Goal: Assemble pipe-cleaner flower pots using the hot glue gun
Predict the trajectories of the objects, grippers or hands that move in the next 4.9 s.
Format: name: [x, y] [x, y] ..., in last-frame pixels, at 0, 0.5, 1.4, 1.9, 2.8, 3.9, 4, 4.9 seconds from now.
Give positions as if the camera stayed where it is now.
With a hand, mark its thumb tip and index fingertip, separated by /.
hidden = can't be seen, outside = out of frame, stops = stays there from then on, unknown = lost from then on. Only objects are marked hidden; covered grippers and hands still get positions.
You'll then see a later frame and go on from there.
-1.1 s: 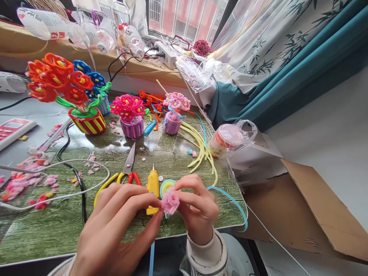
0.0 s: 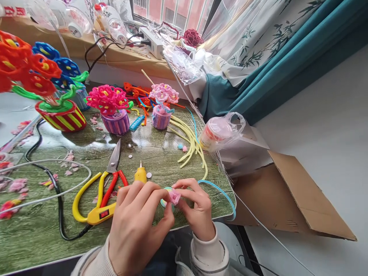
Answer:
pink pipe-cleaner flower with teal stem and round base: [174, 197] [178, 197] [178, 196] [177, 196] [177, 197] [158, 165] [134, 156] [122, 59]
left hand: [165, 195]/[169, 203] [171, 197]/[173, 205] [169, 197]/[171, 202] [169, 197]/[173, 203] [169, 200]/[172, 201] [136, 172]/[139, 175] [129, 155]/[129, 157] [110, 55]/[114, 66]
right hand: [175, 199]/[170, 194] [180, 207]/[177, 194] [179, 205]/[178, 194] [177, 205]/[176, 195] [172, 200]/[172, 200] [146, 175]/[147, 171] [134, 168]/[139, 156] [114, 61]/[122, 72]

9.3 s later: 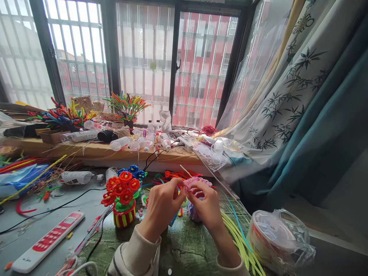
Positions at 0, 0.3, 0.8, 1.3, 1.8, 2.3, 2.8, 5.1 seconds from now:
pink pipe-cleaner flower with teal stem and round base: [187, 186] [188, 186] [188, 185] [189, 186] [189, 199] [187, 198] [188, 188] [212, 179]
left hand: [183, 189]/[183, 190] [183, 189]/[183, 190] [183, 188]/[183, 186] [186, 189]/[186, 190] [192, 194]/[188, 195] [187, 192]/[186, 195] [187, 188]/[186, 191] [184, 201]/[178, 212]
right hand: [184, 188]/[186, 192] [185, 189]/[186, 194] [184, 188]/[183, 189] [184, 190]/[185, 193] [188, 203]/[181, 202] [191, 195]/[186, 194] [188, 190]/[187, 186] [212, 184]/[213, 179]

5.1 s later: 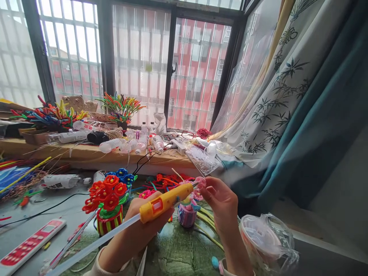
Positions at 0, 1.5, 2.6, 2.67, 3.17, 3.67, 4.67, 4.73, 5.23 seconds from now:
yellow hot glue gun: [164, 203] [157, 205] [156, 205] [156, 205] [156, 204] [156, 205] [161, 210] [161, 211] [190, 269]
pink pipe-cleaner flower with teal stem and round base: [200, 185] [202, 189] [201, 189] [201, 189] [201, 189] [201, 189] [200, 189] [202, 189] [210, 192]
right hand: [199, 190]/[201, 184] [197, 194]/[204, 190] [197, 195]/[203, 189] [196, 195]/[203, 189] [197, 194]/[203, 189] [198, 194]/[202, 191] [205, 193]/[209, 188] [207, 192]/[210, 187] [216, 192]/[217, 184]

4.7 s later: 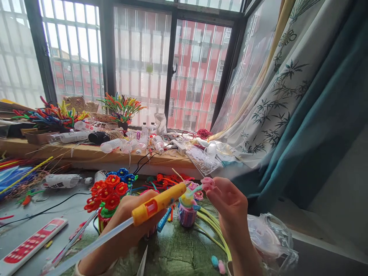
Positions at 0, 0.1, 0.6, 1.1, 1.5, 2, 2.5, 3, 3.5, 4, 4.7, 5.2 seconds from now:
yellow hot glue gun: [162, 209] [162, 209] [191, 266] outside outside stops
pink pipe-cleaner flower with teal stem and round base: [200, 188] [202, 188] [210, 191] [203, 195] [191, 205] [186, 208] [185, 207] [184, 207] [183, 206] [180, 207] [177, 208] [183, 217]
right hand: [205, 192]/[209, 187] [207, 191]/[210, 186] [215, 191]/[217, 183] [209, 193]/[210, 186] [190, 211]/[196, 203] [183, 218]/[189, 210] [185, 213]/[187, 207] [182, 213]/[185, 207] [178, 213]/[183, 208] [183, 212]/[186, 194] [169, 229]/[170, 214] [172, 225]/[175, 219]

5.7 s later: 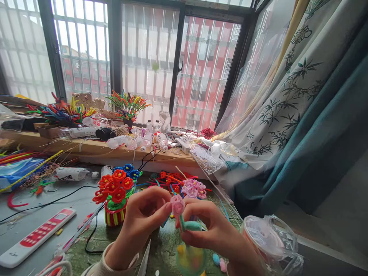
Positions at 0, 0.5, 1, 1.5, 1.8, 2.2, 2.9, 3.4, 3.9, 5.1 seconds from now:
pink pipe-cleaner flower with teal stem and round base: [182, 219] [180, 217] [181, 213] [183, 209] [184, 206] [189, 201] [185, 205] stops
left hand: [176, 204]/[170, 208] [176, 199]/[170, 206] [176, 199]/[169, 206] [179, 195]/[173, 205] [178, 200]/[179, 204] [169, 193]/[175, 192] [175, 193]/[174, 198] [170, 191]/[168, 197] [171, 191]/[170, 196] [173, 195]/[173, 194]
right hand: [178, 240]/[183, 234] [175, 235]/[184, 237] [179, 226]/[185, 229] [181, 228]/[187, 222] [184, 215]/[186, 217] [186, 208]/[188, 214] [183, 217]/[188, 218] [184, 216]/[190, 218] [184, 216]/[190, 219] [187, 223]/[191, 217]

